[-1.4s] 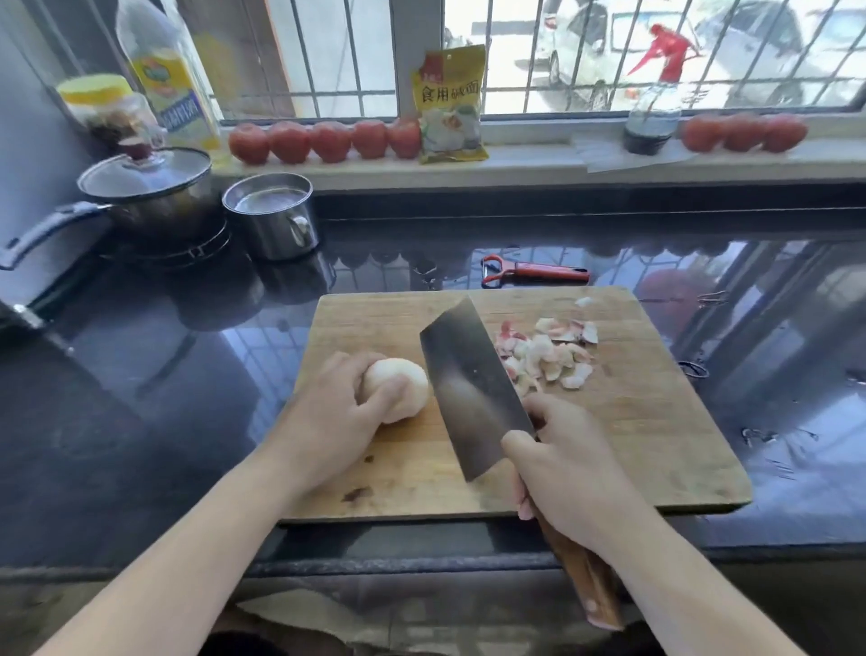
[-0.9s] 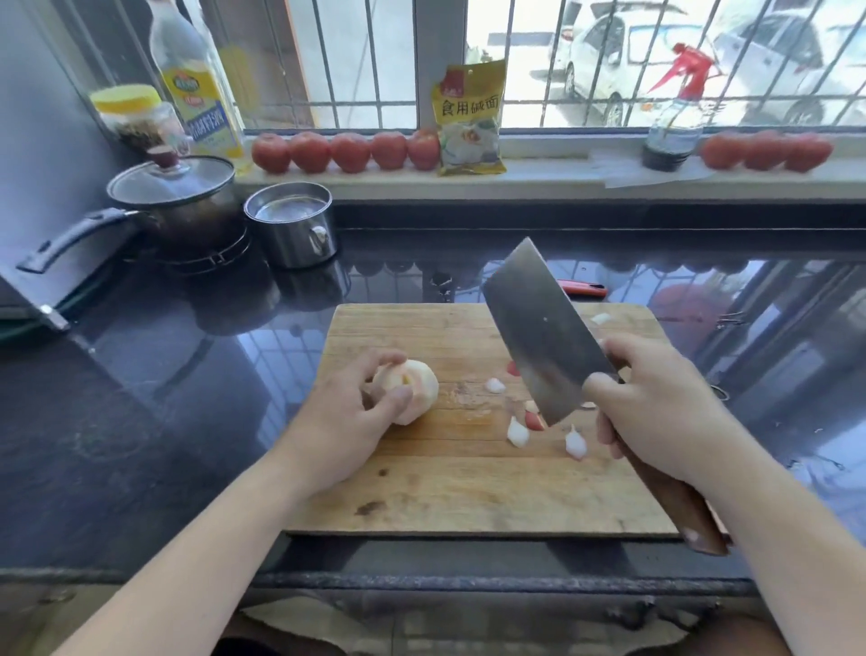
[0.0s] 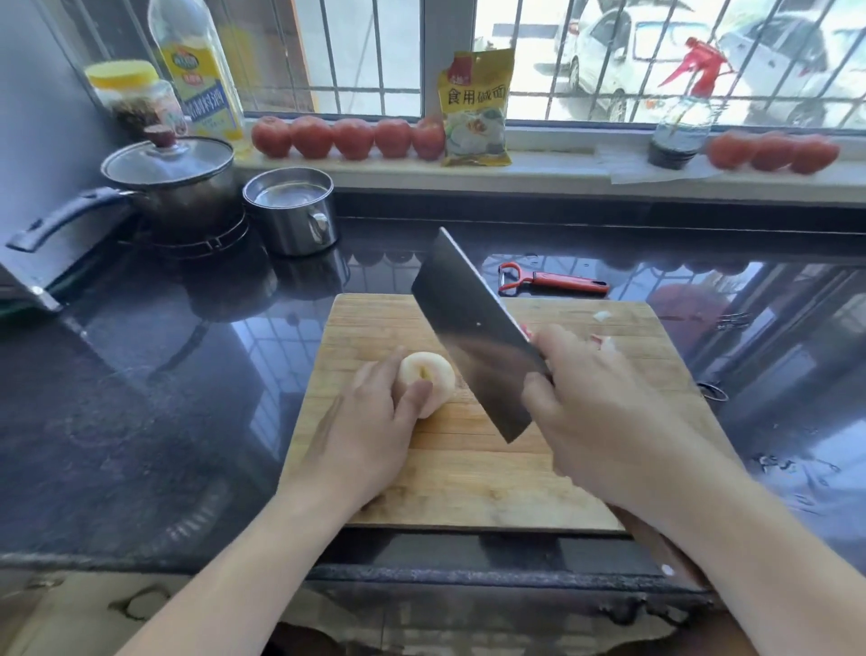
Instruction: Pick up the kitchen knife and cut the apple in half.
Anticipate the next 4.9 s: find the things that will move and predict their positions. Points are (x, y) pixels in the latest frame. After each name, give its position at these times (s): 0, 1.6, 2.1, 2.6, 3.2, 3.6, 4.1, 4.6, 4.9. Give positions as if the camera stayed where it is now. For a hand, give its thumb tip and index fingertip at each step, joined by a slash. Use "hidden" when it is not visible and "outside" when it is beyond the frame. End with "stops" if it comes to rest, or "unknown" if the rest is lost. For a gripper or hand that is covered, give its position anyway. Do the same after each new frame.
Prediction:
cleaver with wooden handle: (514, 372) hidden (439, 346) (447, 357) (449, 356) (456, 325) (456, 360) (458, 357) (446, 345)
peeled apple, larger part: (425, 383) (412, 378) (405, 371) (403, 366) (414, 369) (412, 338) (417, 372) (410, 361) (402, 355)
left hand: (422, 375)/(409, 346) (411, 358)/(401, 368) (404, 343)/(397, 353) (420, 354)/(401, 345) (426, 358)/(411, 354) (434, 343)/(415, 333) (437, 371)/(421, 361) (408, 342)/(398, 345) (401, 331)/(392, 337)

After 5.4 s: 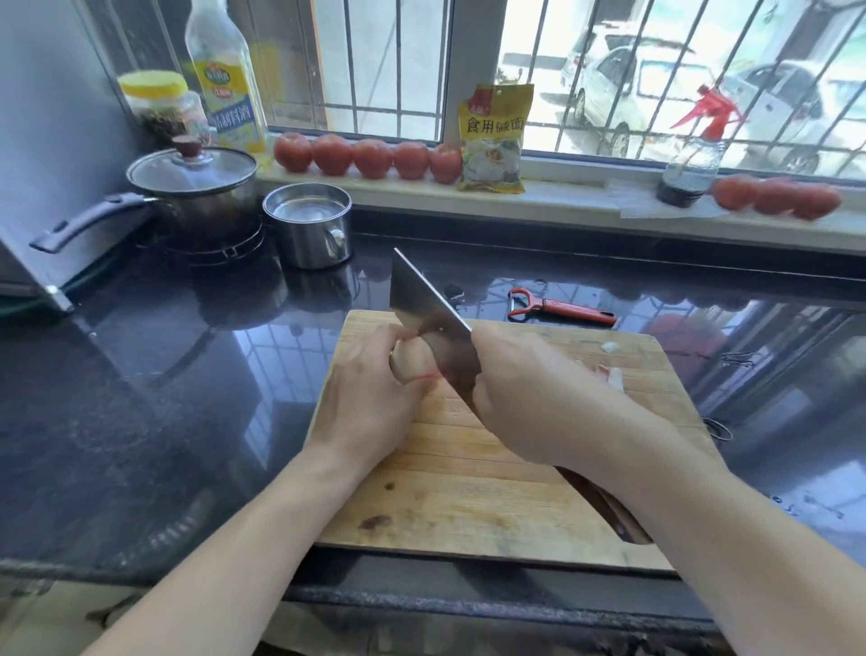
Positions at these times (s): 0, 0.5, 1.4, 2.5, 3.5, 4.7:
cleaver with wooden handle: (464, 358) (465, 373) (451, 364) (481, 394) (474, 383) (484, 374)
peeled apple, larger part: (414, 361) (423, 381) (409, 363) (437, 396) (436, 381) (441, 373)
left hand: (437, 372)/(418, 332) (443, 393)/(418, 369) (402, 342)/(378, 384) (449, 410)/(439, 387) (451, 386)/(439, 370) (453, 367)/(447, 363)
right hand: (484, 376)/(479, 370) (498, 393)/(487, 383) (482, 386)/(469, 372) (514, 414)/(510, 408) (517, 415)/(490, 382) (514, 392)/(503, 387)

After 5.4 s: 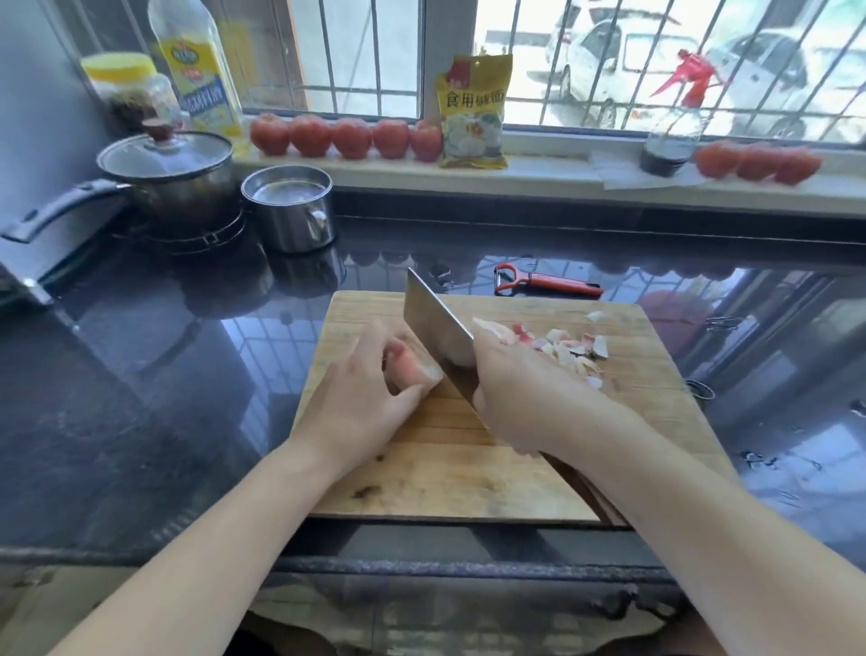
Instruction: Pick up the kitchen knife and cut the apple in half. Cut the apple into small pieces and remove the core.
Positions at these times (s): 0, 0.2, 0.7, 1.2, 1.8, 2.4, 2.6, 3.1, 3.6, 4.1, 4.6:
cleaver with wooden handle: (464, 363) (470, 362) (567, 297) (582, 265) (589, 285) (548, 315) (542, 330) (523, 332) (515, 325) (581, 304) (549, 362)
peeled apple, larger part: (410, 365) (390, 376) (391, 381) (379, 332) stops
peeled apple piece: (494, 333) (494, 333) (494, 333) (494, 333) (509, 334) (488, 329) (483, 332) (478, 335) (475, 334) (488, 328) (470, 408)
left hand: (424, 385)/(403, 356) (399, 404)/(379, 350) (401, 416)/(386, 348) (393, 348)/(383, 303) (510, 340)/(488, 313) (485, 334)/(471, 318) (473, 324)/(464, 326) (467, 316)/(460, 324) (471, 319)/(463, 324) (490, 338)/(477, 330) (458, 418)/(461, 383)
right hand: (503, 387)/(490, 367) (505, 387)/(484, 321) (568, 309)/(560, 288) (580, 274)/(574, 259) (585, 285)/(579, 270) (556, 318)/(542, 302) (555, 330)/(557, 336) (533, 329)/(536, 337) (524, 324)/(529, 324) (604, 305)/(593, 298) (574, 366)/(551, 362)

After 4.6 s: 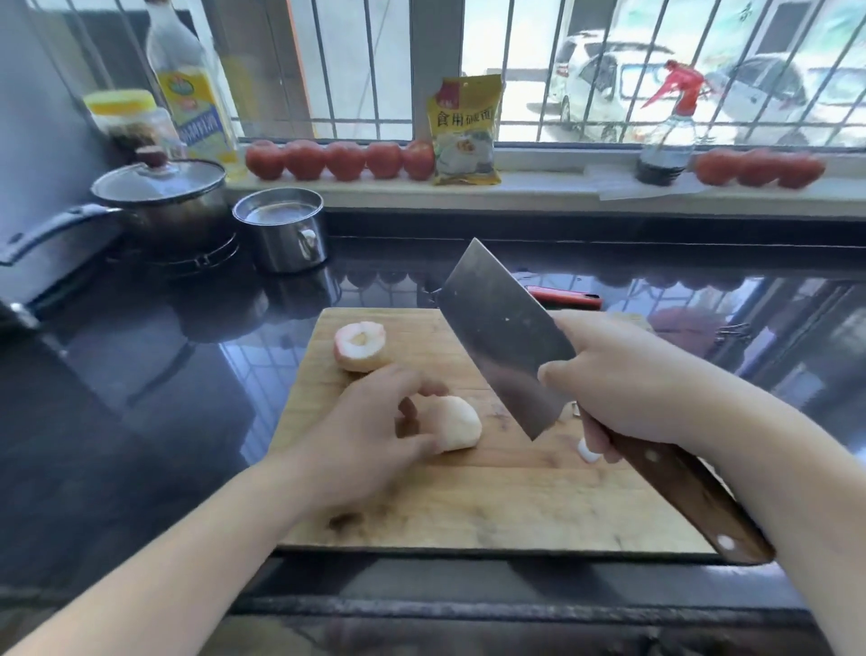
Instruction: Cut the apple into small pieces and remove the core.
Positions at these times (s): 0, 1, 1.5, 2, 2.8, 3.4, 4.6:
cleaver with wooden handle: (539, 372) (499, 400) (489, 407) (469, 401) (568, 346) (572, 290) (551, 309)
peeled apple piece: (451, 423) (467, 426) (465, 430) (462, 427) (429, 402) (489, 307) (483, 322)
left hand: (445, 437)/(448, 398) (459, 424)/(460, 418) (457, 417)/(459, 419) (453, 415)/(452, 422) (431, 412)/(445, 382) (483, 311)/(489, 288) (483, 317)/(479, 308)
right hand: (566, 376)/(541, 372) (527, 409)/(515, 400) (512, 416)/(511, 405) (477, 405)/(475, 391) (570, 349)/(558, 326) (561, 290)/(559, 270) (547, 312)/(541, 288)

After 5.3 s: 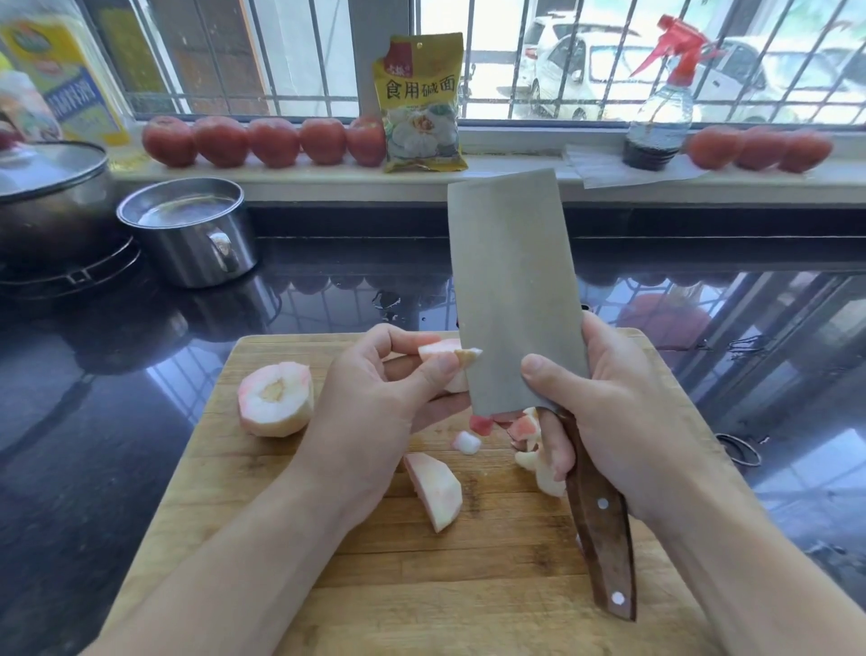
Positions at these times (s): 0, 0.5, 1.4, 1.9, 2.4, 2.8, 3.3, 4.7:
cleaver with wooden handle: (532, 352) (536, 351) (538, 337) (550, 335) (562, 325) (552, 328) (550, 338) (551, 338)
peeled apple piece: (448, 364) (451, 364) (455, 369) (457, 351) (461, 348) (457, 351) (462, 355) (479, 377)
left hand: (449, 357)/(445, 346) (455, 360)/(447, 346) (459, 358)/(462, 342) (472, 374)/(464, 317) (488, 363)/(475, 318) (476, 361)/(479, 326) (474, 373)/(476, 325) (483, 387)/(496, 353)
right hand: (529, 354)/(514, 326) (532, 352)/(519, 322) (539, 352)/(528, 314) (549, 342)/(542, 308) (562, 338)/(558, 306) (552, 347)/(546, 317) stops

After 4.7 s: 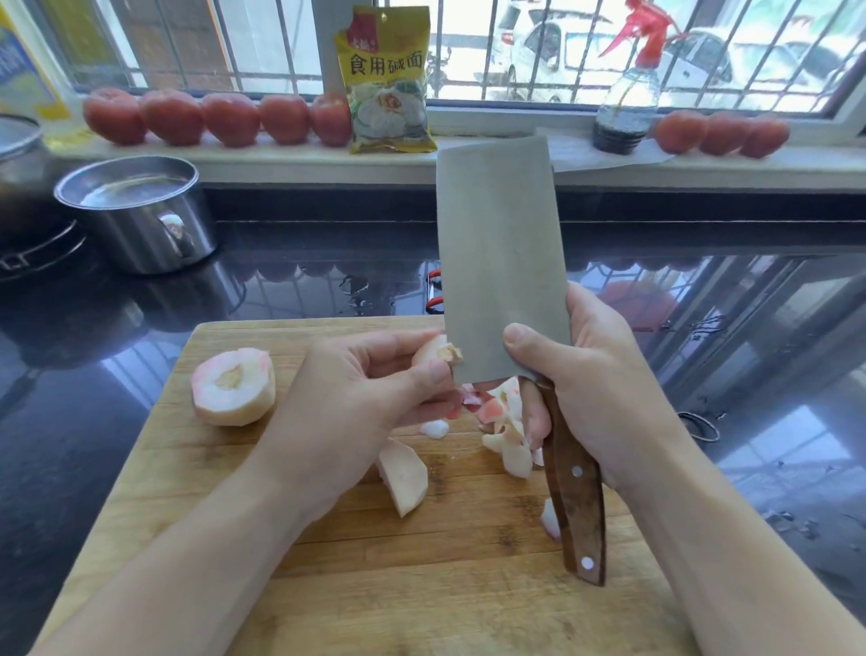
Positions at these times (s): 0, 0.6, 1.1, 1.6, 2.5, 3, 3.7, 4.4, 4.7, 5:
cleaver with wooden handle: (514, 318) (618, 286) (584, 297) (544, 314) (525, 325) (510, 332) (507, 344) (497, 349) stops
peeled apple piece: (438, 358) (493, 345) (393, 343) (348, 356) (318, 355) hidden hidden hidden hidden hidden
peeled apple wedge: (403, 475) (403, 475) (403, 475) (403, 475) (432, 373) (416, 350) (420, 354) (418, 361) (424, 363) (425, 365)
left hand: (446, 369)/(460, 335) (514, 357)/(504, 345) (409, 354)/(419, 325) (357, 356)/(392, 323) (444, 384)/(435, 327) (414, 351)/(409, 343) (408, 350)/(396, 354) (409, 359)/(398, 367) (418, 362)/(405, 371) (425, 365)/(411, 372)
right hand: (511, 324)/(504, 297) (611, 290)/(612, 264) (581, 310)/(578, 279) (550, 328)/(542, 292) (521, 328)/(507, 291) (508, 335)/(497, 301) (498, 341)/(488, 307) (499, 342)/(484, 312) stops

